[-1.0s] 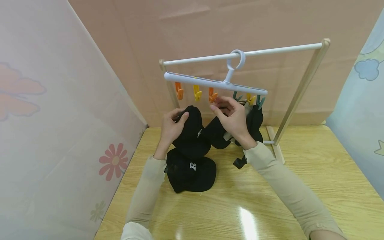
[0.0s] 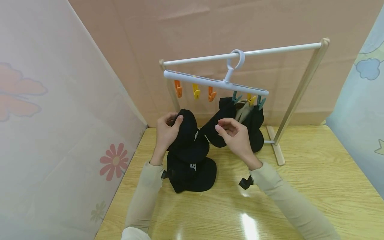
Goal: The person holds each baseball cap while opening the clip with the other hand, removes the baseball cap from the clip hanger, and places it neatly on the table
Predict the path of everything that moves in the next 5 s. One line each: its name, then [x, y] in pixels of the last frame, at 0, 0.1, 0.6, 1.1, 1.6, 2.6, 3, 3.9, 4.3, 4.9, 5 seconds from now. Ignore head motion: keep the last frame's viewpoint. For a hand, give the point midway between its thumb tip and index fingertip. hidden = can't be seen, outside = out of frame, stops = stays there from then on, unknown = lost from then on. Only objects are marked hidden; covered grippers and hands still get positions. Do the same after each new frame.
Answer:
black baseball cap with white logo: hidden [188, 137] [189, 140] [192, 144] [194, 148] [196, 151] [200, 155] [201, 158] [203, 160] stops

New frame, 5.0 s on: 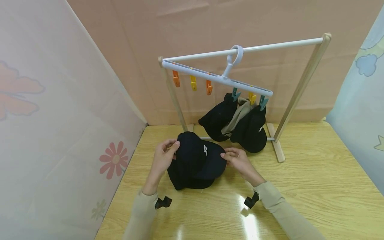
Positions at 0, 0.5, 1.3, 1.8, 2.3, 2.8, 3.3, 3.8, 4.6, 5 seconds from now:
black baseball cap with white logo: [197, 156] [198, 157] [196, 158] [194, 159] [195, 161] stops
left hand: [182, 143] [183, 146] [180, 149] [179, 150] [180, 153] [180, 155] [181, 155] [181, 155] [179, 152] [180, 149]
right hand: [226, 153] [226, 154] [225, 155] [224, 156] [223, 159] [224, 161] [223, 162] [223, 163] [225, 161] [227, 157]

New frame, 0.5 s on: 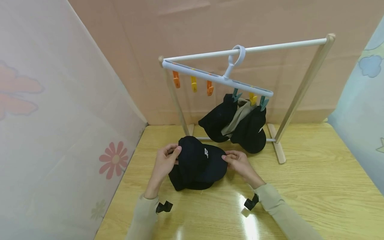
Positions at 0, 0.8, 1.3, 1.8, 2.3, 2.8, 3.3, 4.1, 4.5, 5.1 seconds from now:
black baseball cap with white logo: [199, 159] [197, 160] [195, 161] [196, 163] [196, 164] stops
left hand: [183, 148] [180, 151] [179, 152] [180, 155] [180, 157] [181, 157] [181, 157] [179, 154] [180, 150] [187, 142]
right hand: [227, 155] [225, 156] [224, 157] [224, 160] [224, 162] [223, 163] [223, 164] [225, 162] [227, 158] [230, 149]

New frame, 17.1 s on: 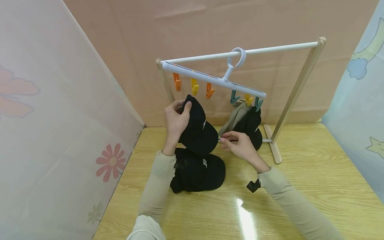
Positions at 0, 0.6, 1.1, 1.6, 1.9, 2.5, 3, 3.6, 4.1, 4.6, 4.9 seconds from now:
black baseball cap with white logo: [197, 127] [194, 127] [196, 130] [198, 132] [198, 134] [203, 137] [205, 139] [207, 142] [210, 145] [211, 150] [212, 151]
left hand: [192, 101] [187, 102] [186, 104] [187, 106] [188, 108] [191, 113] [190, 117] [187, 121] [189, 127] [191, 134] [192, 136]
right hand: [225, 140] [218, 141] [219, 140] [222, 138] [224, 139] [230, 139] [234, 139] [238, 139] [241, 143] [243, 146] [244, 148]

